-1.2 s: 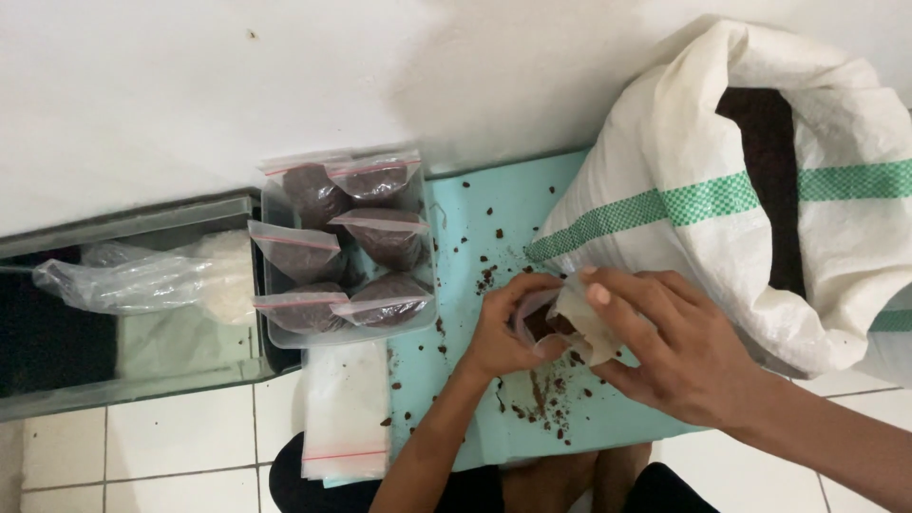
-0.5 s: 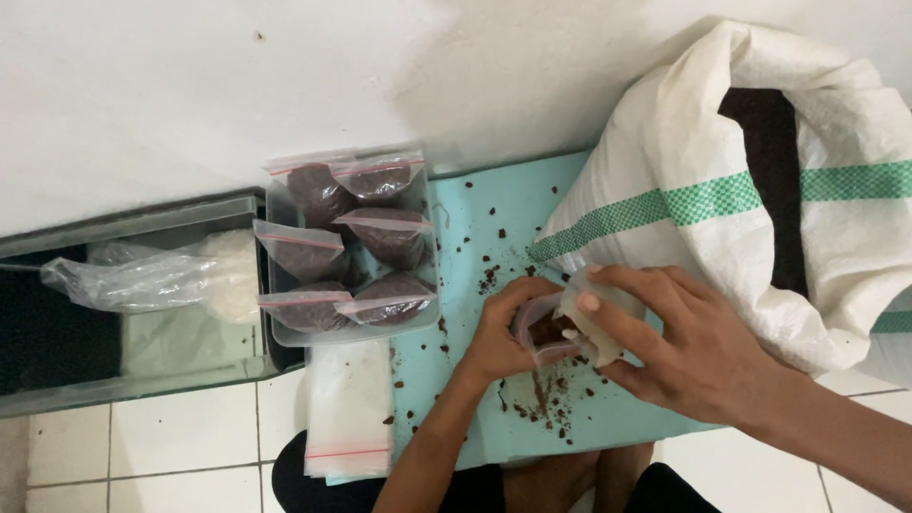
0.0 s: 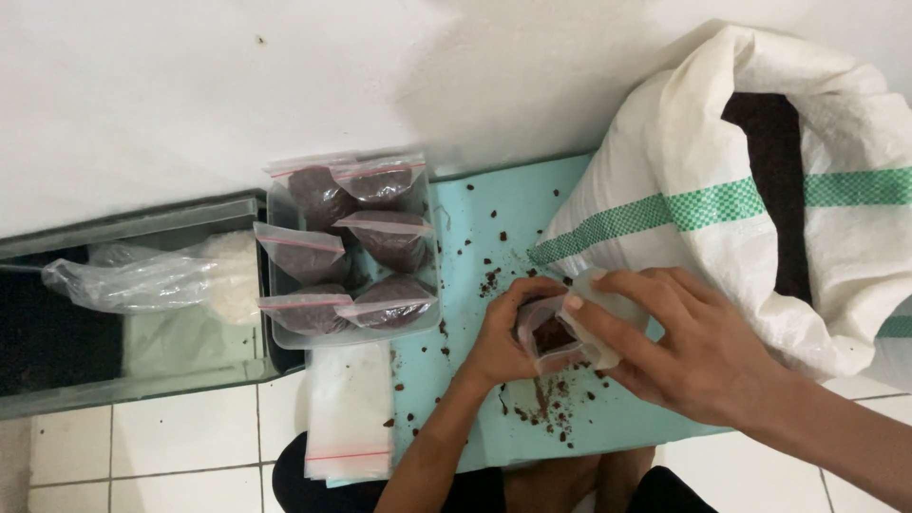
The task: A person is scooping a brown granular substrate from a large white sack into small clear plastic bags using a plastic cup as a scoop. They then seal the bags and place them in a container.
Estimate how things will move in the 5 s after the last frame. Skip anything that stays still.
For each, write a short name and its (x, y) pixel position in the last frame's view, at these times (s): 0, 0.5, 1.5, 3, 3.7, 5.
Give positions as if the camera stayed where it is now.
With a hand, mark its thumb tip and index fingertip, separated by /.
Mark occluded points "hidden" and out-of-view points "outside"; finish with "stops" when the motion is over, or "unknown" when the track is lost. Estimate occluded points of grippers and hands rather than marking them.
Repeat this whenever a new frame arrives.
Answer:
translucent plastic cup: (601, 316) (600, 321) (616, 332) (609, 316) (591, 309) (769, 203)
left hand: (579, 360)/(560, 288) (574, 379)/(559, 284) (580, 372)/(560, 292) (580, 368)/(560, 286) (586, 362)/(567, 302) (564, 356)/(526, 275)
right hand: (593, 343)/(574, 299) (594, 339)/(587, 286) (598, 373)/(588, 322) (604, 349)/(578, 313) (601, 333)/(563, 319) (576, 303)/(564, 313)

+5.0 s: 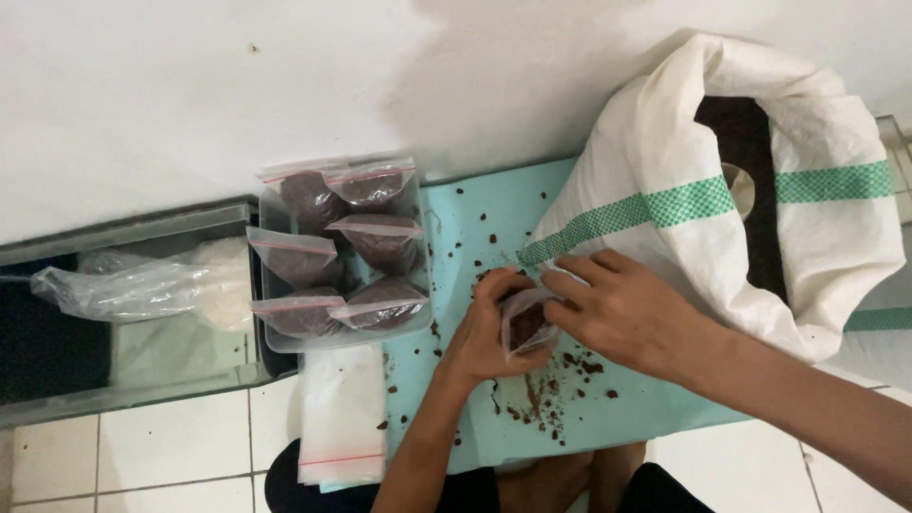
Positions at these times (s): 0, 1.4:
translucent plastic cup: (737, 191) (703, 191)
small clear zip bag with brown substrate: (527, 325) (557, 336)
left hand: (553, 345)/(514, 268) (573, 360)/(577, 311)
right hand: (562, 292)/(551, 301) (692, 210)/(668, 166)

